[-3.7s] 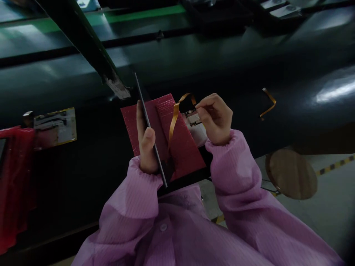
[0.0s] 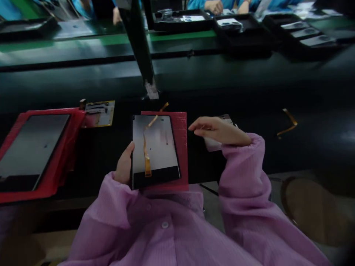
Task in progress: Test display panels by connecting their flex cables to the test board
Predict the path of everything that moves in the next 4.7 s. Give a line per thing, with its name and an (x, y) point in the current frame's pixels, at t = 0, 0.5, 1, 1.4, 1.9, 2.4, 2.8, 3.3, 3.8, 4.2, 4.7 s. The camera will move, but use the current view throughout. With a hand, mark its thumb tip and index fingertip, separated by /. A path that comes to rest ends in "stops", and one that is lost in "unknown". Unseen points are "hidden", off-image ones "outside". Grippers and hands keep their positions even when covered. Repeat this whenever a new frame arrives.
display panel with attached flex cable: (155, 150) (174, 151) stops
red bubble-wrap sleeve: (166, 151) (178, 156) stops
silver test board: (219, 134) (212, 133) stops
left hand: (134, 144)/(143, 143) (144, 135)/(140, 131) (203, 116)/(201, 120) (206, 116)/(201, 119) (206, 116)/(201, 119) (203, 115)/(202, 118) (202, 116)/(203, 118) (203, 117)/(202, 119) (206, 117)/(201, 120) stops
right hand: (195, 131)/(189, 131) (215, 114)/(210, 116) (211, 115)/(209, 118) stops

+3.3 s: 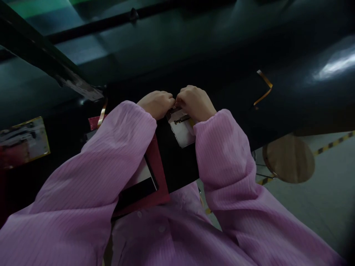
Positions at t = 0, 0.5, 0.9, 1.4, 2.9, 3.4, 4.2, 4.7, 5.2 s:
silver test board: (183, 127) (183, 128) (183, 128) (183, 127) (188, 119) (176, 110) (91, 144) (92, 133) (90, 132)
yellow-edged test board: (23, 143) (23, 143) (23, 143) (23, 143) (23, 143) (23, 143) (23, 143) (30, 141) (45, 154)
right hand: (179, 98)/(178, 106) (177, 99)/(178, 106) (177, 99)/(178, 106) (176, 98)/(178, 107) (200, 91)/(201, 95) unknown

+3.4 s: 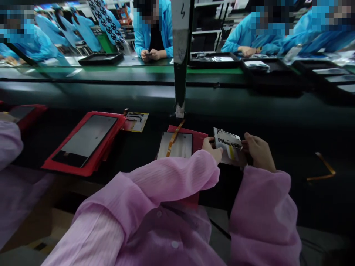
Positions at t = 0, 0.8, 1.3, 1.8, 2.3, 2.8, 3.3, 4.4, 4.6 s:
silver test board: (229, 146) (177, 139) (173, 134) (171, 133) (150, 121) (147, 125) (144, 127) stops
yellow-edged test board: (135, 122) (135, 122) (137, 122) (135, 131) (132, 151) (132, 152) (128, 159) (132, 155) (133, 156)
left hand: (223, 150)/(215, 139) (136, 136)/(138, 133) (136, 126)/(135, 123) (144, 140)/(139, 136) (138, 156)/(118, 147) (139, 161)/(118, 149) (131, 168)/(114, 155) (133, 170)/(119, 153) (133, 170)/(120, 153)

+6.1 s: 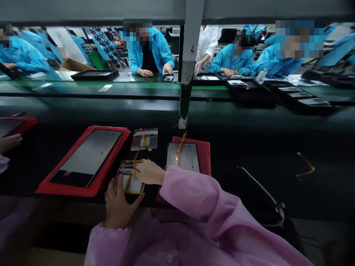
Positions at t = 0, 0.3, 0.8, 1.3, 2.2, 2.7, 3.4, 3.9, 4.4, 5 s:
yellow-edged test board: (131, 177) (132, 177) (132, 178) (131, 177) (133, 173) (145, 163) (230, 133) (224, 144) (226, 145) (227, 145)
long orange flex cable: (138, 154) (137, 151) (138, 149) (144, 141) (142, 139) (160, 136) (240, 113) (231, 122) (240, 123) (279, 120)
left hand: (140, 190)/(119, 175) (142, 190)/(120, 175) (143, 190)/(120, 175) (144, 192)/(121, 176) (123, 179)/(113, 174) (131, 171)/(130, 165) (153, 174)/(150, 171) (154, 176)/(153, 173) stops
right hand: (131, 171)/(135, 174) (131, 172)/(137, 175) (136, 168)/(141, 169) (137, 157)/(137, 165) (136, 156)/(136, 164) (156, 139)/(153, 151) (248, 116)/(240, 123) (233, 130)/(229, 135) (233, 131)/(233, 137) (289, 106)/(274, 114)

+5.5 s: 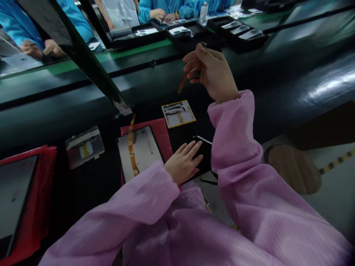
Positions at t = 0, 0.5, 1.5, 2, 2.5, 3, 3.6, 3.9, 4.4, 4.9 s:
yellow-edged test board: (179, 114) (179, 114) (180, 129) (182, 130) stops
long orange flex cable: (187, 76) (186, 77) (181, 92) (172, 93) stops
left hand: (197, 169)/(203, 157) (208, 148)/(213, 143) (182, 155)/(183, 143) (176, 135)/(177, 123) stops
right hand: (197, 37)/(185, 61) (179, 74)/(173, 80) (177, 110)/(174, 108) (182, 114)/(179, 113) (180, 115)/(177, 114) stops

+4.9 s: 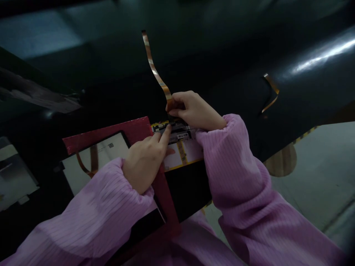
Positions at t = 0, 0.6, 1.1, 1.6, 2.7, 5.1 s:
long orange flex cable: (155, 72) (155, 71) (155, 72) (155, 74) (153, 72) (198, 154)
left hand: (168, 148)/(169, 127) (168, 147)/(169, 127) (168, 147)/(168, 126) (169, 146)/(169, 125) (170, 146)/(172, 123) (215, 166)/(216, 152)
right hand: (171, 113)/(165, 113) (170, 113)/(166, 113) (172, 114)/(165, 115) (172, 114)/(166, 115) (167, 112)/(166, 114) (343, 198)/(330, 186)

